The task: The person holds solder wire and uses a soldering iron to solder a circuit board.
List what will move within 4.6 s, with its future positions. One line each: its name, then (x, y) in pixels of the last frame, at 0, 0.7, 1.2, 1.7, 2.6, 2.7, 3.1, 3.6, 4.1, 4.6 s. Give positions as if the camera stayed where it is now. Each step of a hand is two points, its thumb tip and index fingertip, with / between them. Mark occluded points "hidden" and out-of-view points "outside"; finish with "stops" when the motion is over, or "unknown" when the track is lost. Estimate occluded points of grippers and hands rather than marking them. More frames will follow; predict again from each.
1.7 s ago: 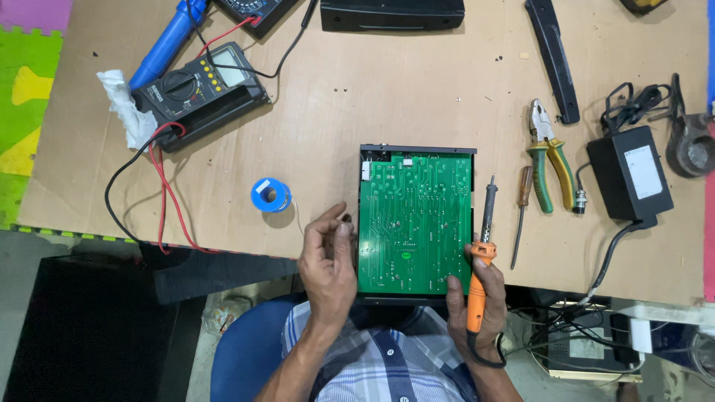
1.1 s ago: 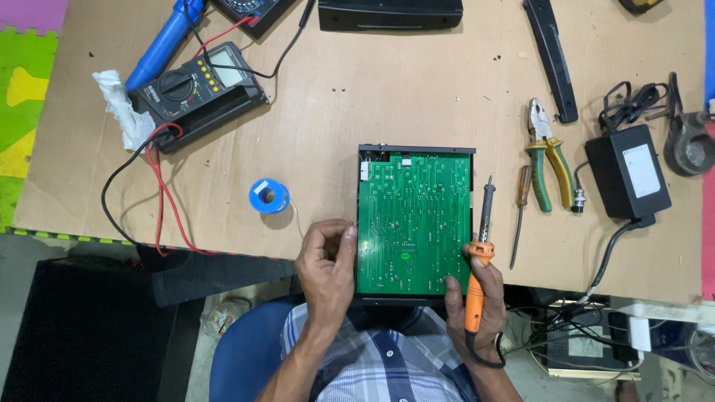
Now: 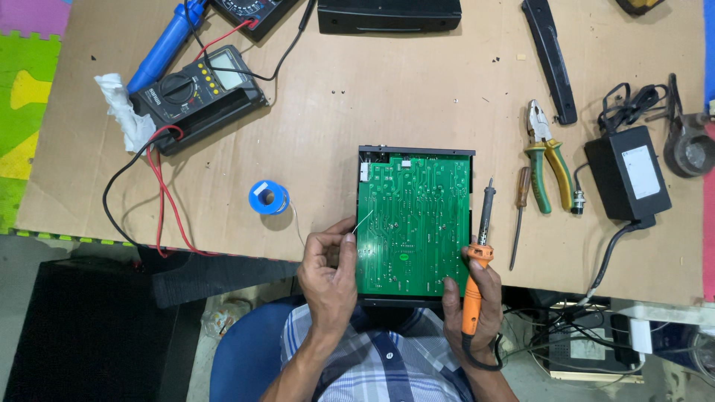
orange-handled soldering iron: (478, 259) (503, 229) (483, 249) (468, 263) (464, 261) stops
right hand: (450, 283)/(473, 266) (476, 254)/(501, 234) (493, 273)/(497, 246) (481, 270)/(479, 257) (475, 268)/(474, 254) stops

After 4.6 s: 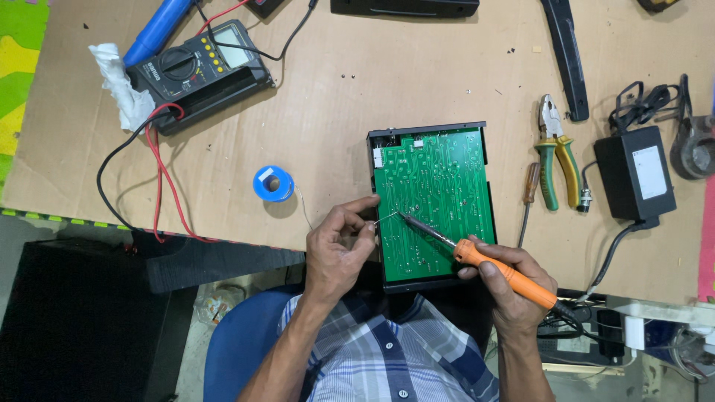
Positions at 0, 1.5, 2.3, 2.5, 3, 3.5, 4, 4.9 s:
orange-handled soldering iron: (474, 255) (487, 253) (491, 259) (490, 268) (482, 255) (473, 250) stops
thin solder wire: (369, 226) (361, 223) (383, 241) (380, 239) (378, 234) stops
left hand: (373, 228)/(361, 237) (363, 226)/(360, 229) (386, 245)/(383, 247) (382, 243)/(378, 245) (384, 237)/(381, 242) stops
right hand: (487, 262)/(483, 248) (499, 266)/(499, 249) (467, 286)/(487, 265) (471, 296)/(487, 273) (494, 262)/(494, 248) (486, 252)/(482, 243) stops

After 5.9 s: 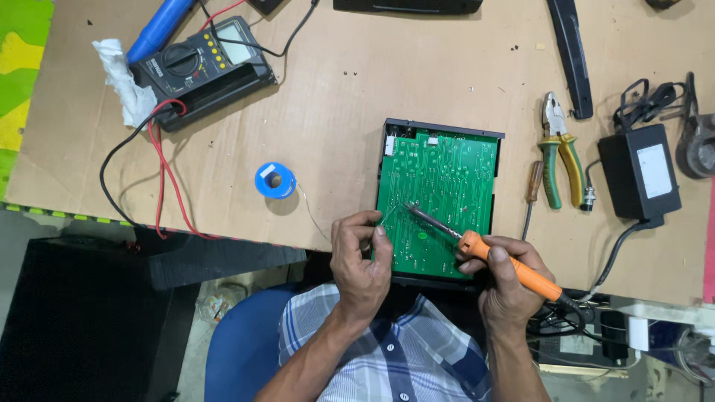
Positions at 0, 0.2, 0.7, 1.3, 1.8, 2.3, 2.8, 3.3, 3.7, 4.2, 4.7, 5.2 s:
orange-handled soldering iron: (479, 248) (487, 246) (474, 245) (490, 249) (505, 245) (475, 284) (461, 276) (459, 274) (460, 274) (460, 273) (468, 275) (506, 237)
thin solder wire: (375, 228) (376, 227) (391, 249) (394, 242) (384, 223) (392, 234) (390, 233) (388, 233) (388, 234) (390, 232) (386, 233) (381, 220)
left hand: (379, 230)/(377, 236) (381, 229)/(376, 235) (419, 255)/(411, 250) (407, 243)/(398, 243) (388, 227)/(384, 229) (393, 239)/(389, 244) (391, 236)/(385, 241) (390, 236)/(385, 239) (390, 237)/(386, 240) (390, 236)/(387, 240) (390, 237)/(383, 241) (385, 224)/(385, 224)
right hand: (497, 248)/(489, 241) (504, 250)/(498, 241) (449, 274)/(466, 253) (472, 272)/(485, 253) (482, 265)/(498, 248) (484, 300)/(483, 284) (469, 287)/(469, 276) (468, 286)/(467, 275) (467, 286)/(466, 274) (470, 285)/(467, 273) (482, 289)/(479, 276) (484, 263)/(507, 244)

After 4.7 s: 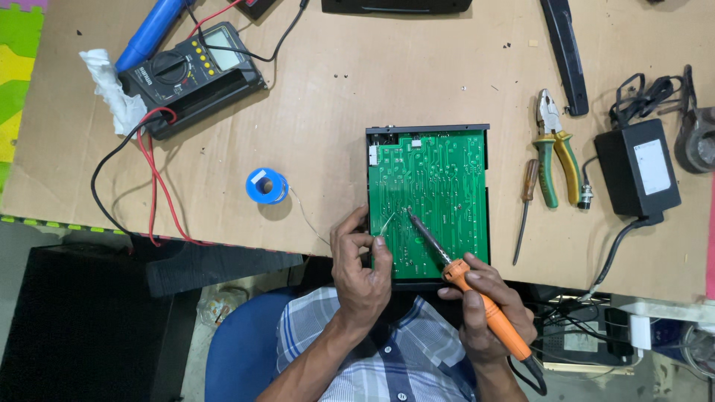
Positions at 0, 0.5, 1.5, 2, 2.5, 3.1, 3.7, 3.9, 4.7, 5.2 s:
orange-handled soldering iron: (460, 277) (497, 239) (508, 233) (510, 245) (514, 270) (513, 276) (516, 273) (516, 266) (514, 246) (517, 244)
green circuit board in black chassis: (429, 208) (434, 208) (436, 215) (436, 221) (441, 232) (441, 237) (441, 229) (439, 227) (436, 219) (439, 221)
thin solder wire: (377, 237) (371, 224) (369, 228) (367, 230) (365, 241) (363, 246) (367, 239) (364, 234) (373, 226) (388, 266)
left hand: (380, 240)/(374, 245) (375, 227)/(375, 228) (374, 229)/(373, 225) (372, 231)/(374, 227) (371, 248)/(371, 238) (368, 255)/(368, 245) (372, 247)/(370, 241) (370, 238)/(367, 234) (377, 226)/(377, 221) (397, 269)/(395, 265)
right hand: (474, 292)/(472, 278) (475, 265)/(498, 245) (471, 248)/(495, 233) (475, 259)/(500, 249) (471, 282)/(501, 279) (469, 286)/(497, 287) (471, 281)/(499, 282) (472, 277)/(502, 276) (475, 258)/(503, 250) (475, 259)/(508, 247)

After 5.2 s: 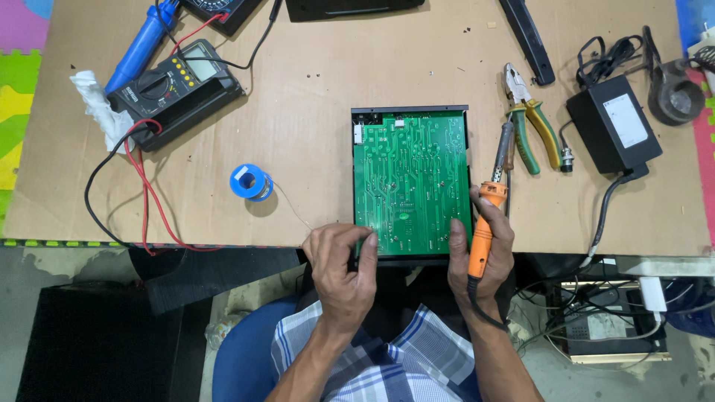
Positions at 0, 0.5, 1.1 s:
orange-handled soldering iron: (492, 199) (438, 231) (478, 225)
thin solder wire: (366, 236) (381, 249) (378, 249)
left hand: (376, 238)/(373, 234) (390, 250)/(386, 247) (387, 247)/(382, 247)
right hand: (454, 221)/(483, 203) (422, 252)/(429, 244) (448, 242)/(467, 230)

